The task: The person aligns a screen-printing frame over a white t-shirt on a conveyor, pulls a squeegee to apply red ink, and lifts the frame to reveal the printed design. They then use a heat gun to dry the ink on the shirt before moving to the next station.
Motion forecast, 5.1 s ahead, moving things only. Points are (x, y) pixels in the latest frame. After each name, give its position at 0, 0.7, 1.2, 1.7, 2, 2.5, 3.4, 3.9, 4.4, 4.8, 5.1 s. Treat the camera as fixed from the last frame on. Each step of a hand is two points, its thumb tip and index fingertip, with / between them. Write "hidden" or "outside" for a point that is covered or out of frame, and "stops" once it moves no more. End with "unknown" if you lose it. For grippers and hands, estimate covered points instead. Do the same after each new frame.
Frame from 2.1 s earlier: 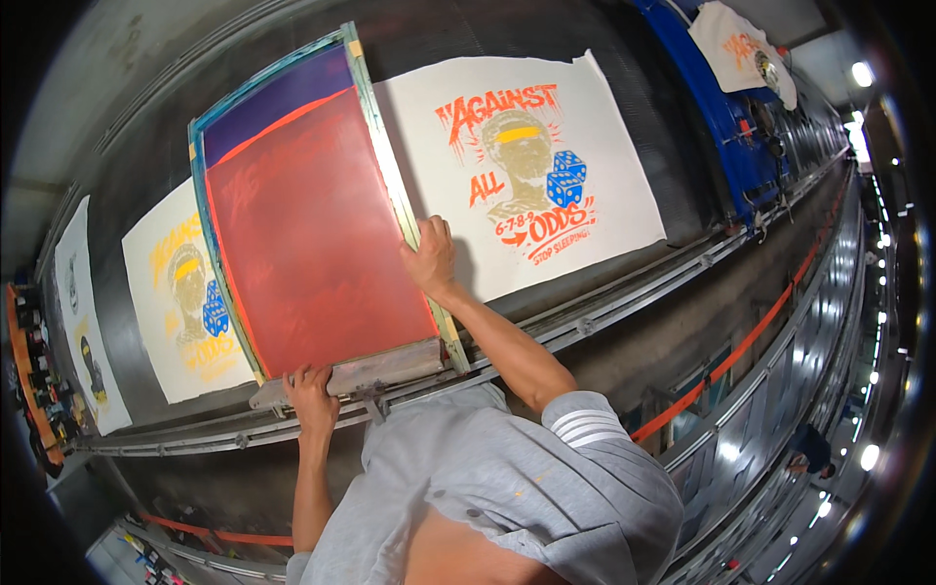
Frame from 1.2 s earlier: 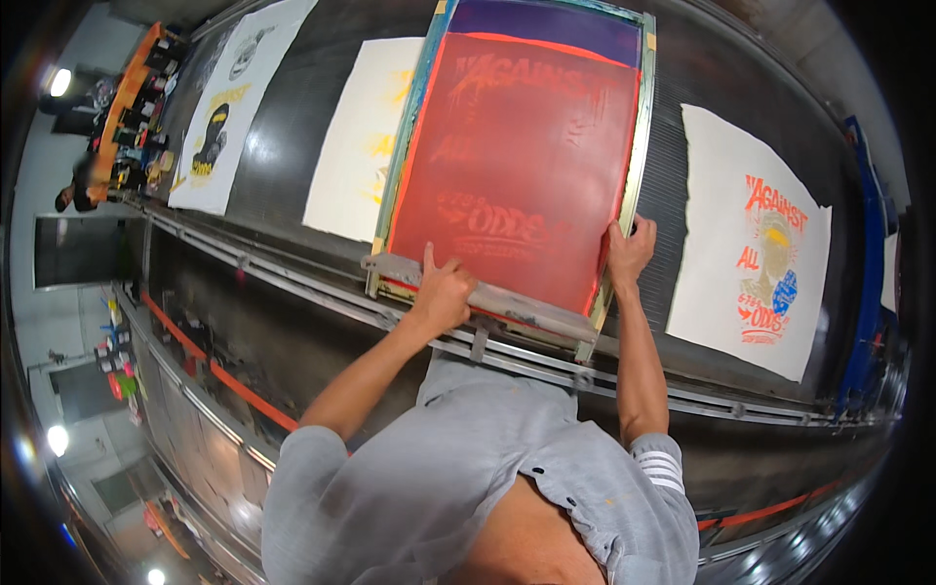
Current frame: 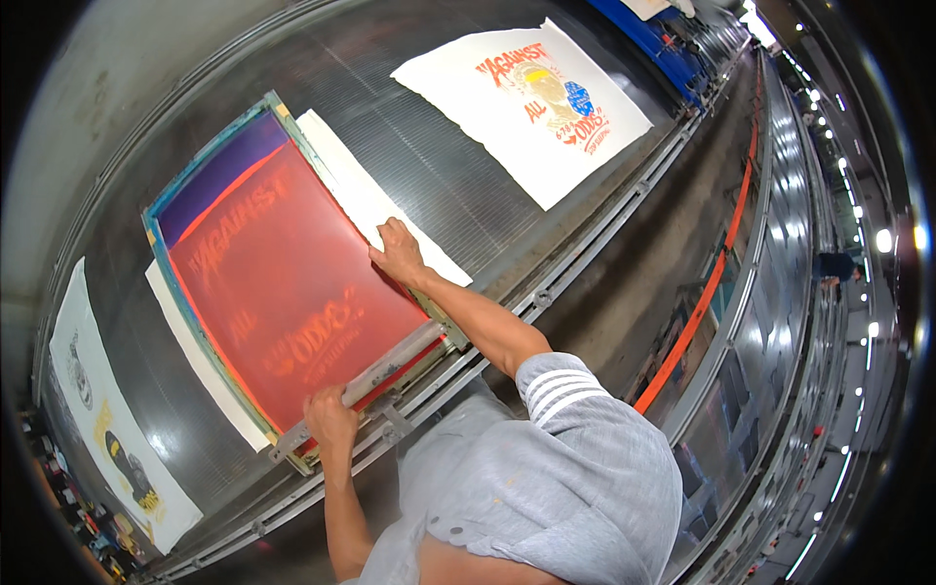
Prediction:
screen-printing frame with red ink: (285, 271) (290, 289) (300, 289) (293, 292) (293, 292) (293, 292) (293, 292) (293, 292) (293, 292) (287, 288) (265, 292)
long grey squeegee: (360, 386) (369, 405) (350, 381) (257, 284) (235, 213) (230, 196) (261, 259) (339, 373) (363, 384) (362, 398) (342, 416)
left hand: (339, 404)/(343, 387) (358, 418)/(356, 403) (336, 394)/(335, 388) (255, 287)/(254, 283) (194, 260)/(193, 247) (185, 246)/(187, 233) (210, 307)/(217, 293) (287, 420)/(288, 401) (316, 433)/(304, 419) (340, 428)/(333, 408) (320, 445)/(311, 424)
right hand: (373, 249)/(381, 235) (362, 237)/(376, 225) (368, 233)/(383, 225) (326, 223)/(320, 212) (296, 167)/(290, 159) (286, 156)/(280, 146) (321, 204)/(314, 203) (401, 320)/(389, 321) (389, 311)/(390, 286) (387, 258)/(397, 245) (368, 260)/(375, 250)

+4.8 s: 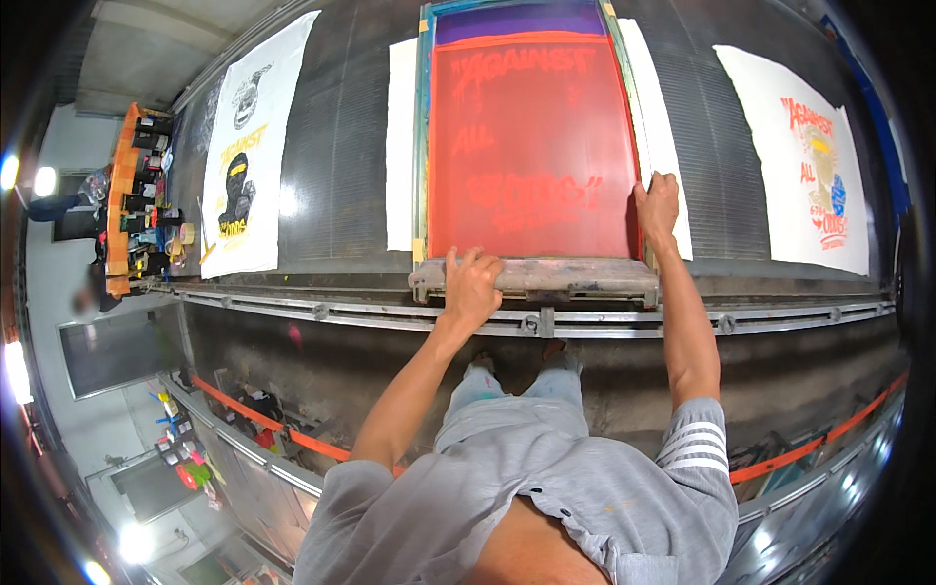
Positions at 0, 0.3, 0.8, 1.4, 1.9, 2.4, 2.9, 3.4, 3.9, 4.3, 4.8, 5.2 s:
screen-printing frame with red ink: (529, 140) (510, 128) (349, 156) (340, 171) (330, 164) stops
long grey squeegee: (532, 276) (506, 277) (335, 277) (316, 282) (293, 291) (290, 294) (291, 299) (292, 299) (290, 297) (291, 293) (299, 278) (308, 259)
left hand: (490, 286)/(500, 265) (459, 286)/(469, 263) (293, 282)/(300, 267) (293, 287)/(302, 270) (294, 312)/(306, 286) (292, 313)/(302, 286) (302, 318)/(302, 294) (302, 319)/(304, 293) (303, 316)/(301, 294) (302, 308)/(302, 289) (306, 287)/(312, 269) (292, 266)/(299, 255)
right hand: (640, 183)/(654, 180) (632, 170)/(643, 167) (397, 196)/(408, 189) (402, 232)/(413, 213) (659, 307)/(674, 305) (652, 319)/(662, 314) (649, 321)/(658, 326) (651, 322)/(661, 325) (649, 322)/(658, 327) (640, 313)/(653, 313) (644, 295)/(657, 295) (632, 294)/(637, 289)

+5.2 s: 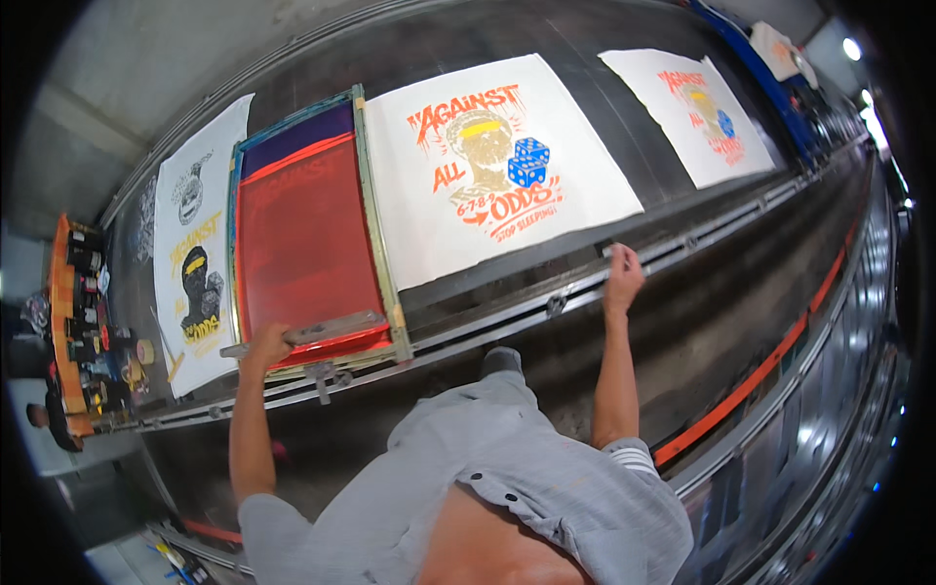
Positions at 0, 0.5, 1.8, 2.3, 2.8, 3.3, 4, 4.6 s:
screen-printing frame with red ink: (304, 238) (304, 238) (304, 238) (312, 236) (304, 241) (303, 245) (299, 240) (286, 231)
long grey squeegee: (303, 335) (305, 401) (275, 333) (260, 334) (267, 335) (269, 332) (272, 313) (272, 152)
left hand: (288, 345)/(292, 332) (300, 371)/(307, 352) (259, 341)/(272, 326) (289, 333)/(296, 324) (299, 325)/(308, 319) (298, 323)/(306, 320) (292, 319)/(296, 313) (291, 151)/(296, 149)
right hand: (613, 251)/(613, 248) (461, 351)/(461, 353) (403, 315)/(409, 317) (425, 306)/(421, 310) (421, 301)/(420, 305) (422, 303)/(419, 305) (422, 308)/(417, 309) (424, 307)/(418, 326)

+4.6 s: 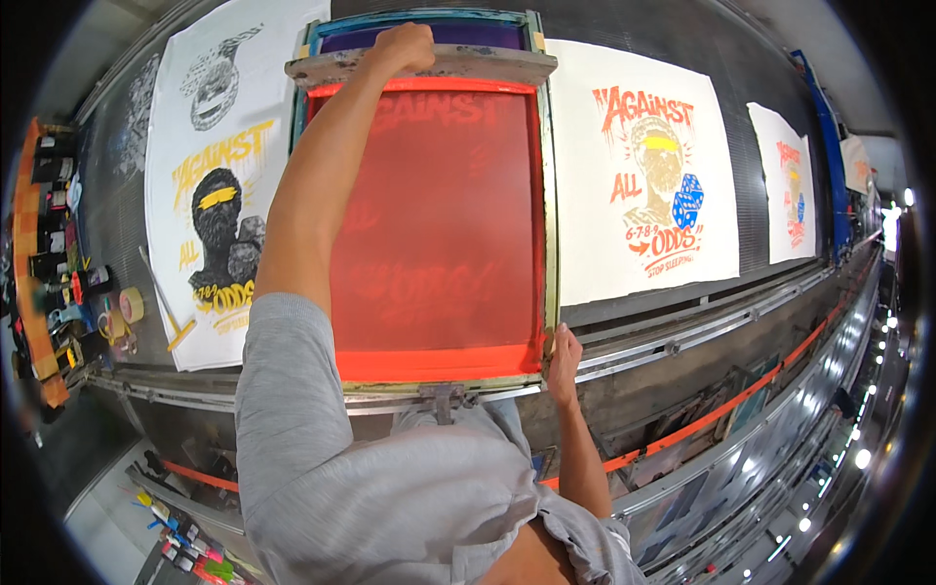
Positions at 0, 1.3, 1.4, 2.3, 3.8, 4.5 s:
screen-printing frame with red ink: (431, 205) (434, 281) (428, 277) (208, 320) (351, 290) (351, 290)
long grey squeegee: (421, 64) (447, 424) (445, 434) (268, 423) (286, 443) (286, 443)
left hand: (415, 61)/(418, 59) (419, 378)/(425, 353) (415, 382)/(404, 361) (255, 420)/(255, 411) (624, 391)/(616, 375) (772, 358)/(770, 357)
right hand: (565, 324)/(548, 339) (552, 286)/(535, 300) (552, 278)/(532, 291) (348, 317)/(352, 322) (604, 426)/(592, 432) (700, 388)/(692, 393)

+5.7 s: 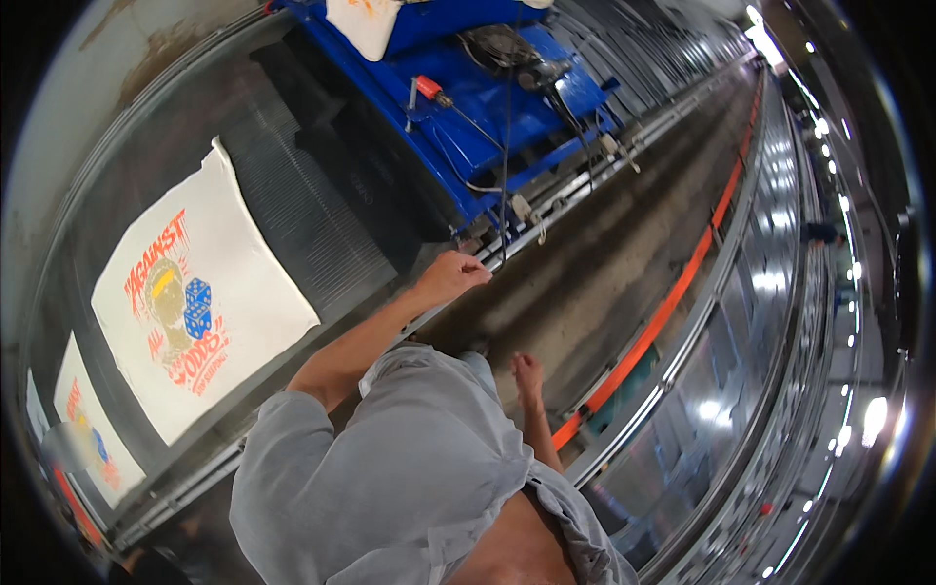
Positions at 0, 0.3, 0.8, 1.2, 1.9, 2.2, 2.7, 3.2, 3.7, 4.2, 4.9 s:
black heat gun: (541, 76) (541, 76) (555, 78) (695, 202) (434, 535) (382, 537) (259, 516) (182, 493) (145, 419) (122, 399) (116, 395)
left hand: (486, 278)/(483, 277) (446, 237)/(449, 239) (444, 353)/(445, 350) (436, 413)/(440, 413) (420, 454)/(421, 450) (393, 489)/(394, 483) (253, 495)/(258, 481) (197, 418)/(206, 410) (198, 409)/(175, 406) (209, 398)/(185, 395) unknown
right hand: (516, 355)/(512, 355) (564, 155)/(566, 147) (532, 98)/(544, 86) (634, 175)/(636, 180) (451, 470)/(437, 457) (417, 488)/(409, 473) (311, 501)/(296, 487) (246, 491)/(231, 474) (258, 449)/(249, 418) (237, 417)/(225, 408) (222, 408)/(220, 399)

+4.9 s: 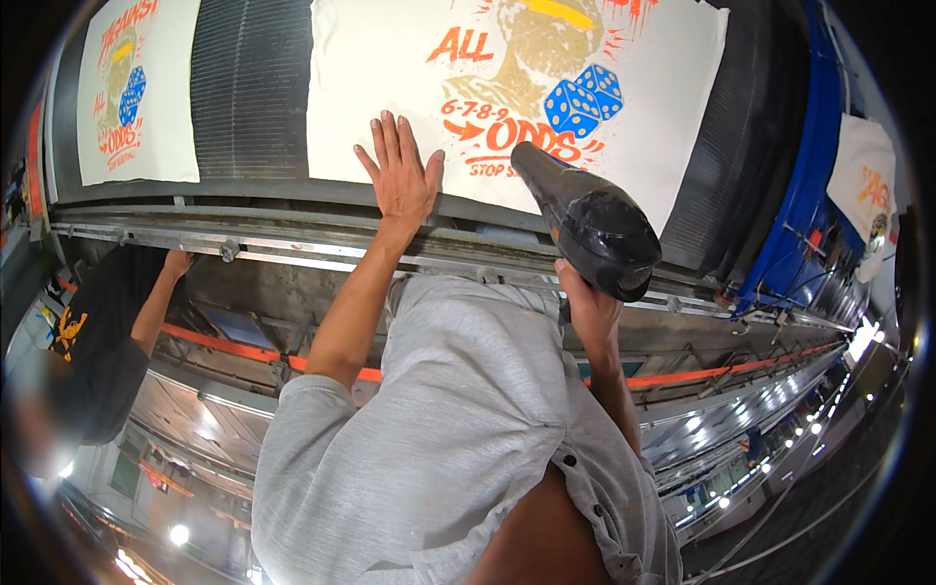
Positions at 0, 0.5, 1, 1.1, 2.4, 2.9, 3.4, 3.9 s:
black heat gun: (597, 227) (614, 217) (621, 223) (622, 222) (594, 89) (567, 67) (556, 64) (555, 61)
right hand: (561, 264)/(565, 250) (575, 257)/(581, 249) (587, 261)/(593, 258) (588, 259)/(594, 254) (563, 144)/(570, 137) (561, 141)/(562, 124) (546, 136)/(557, 129) (536, 119)/(546, 114)

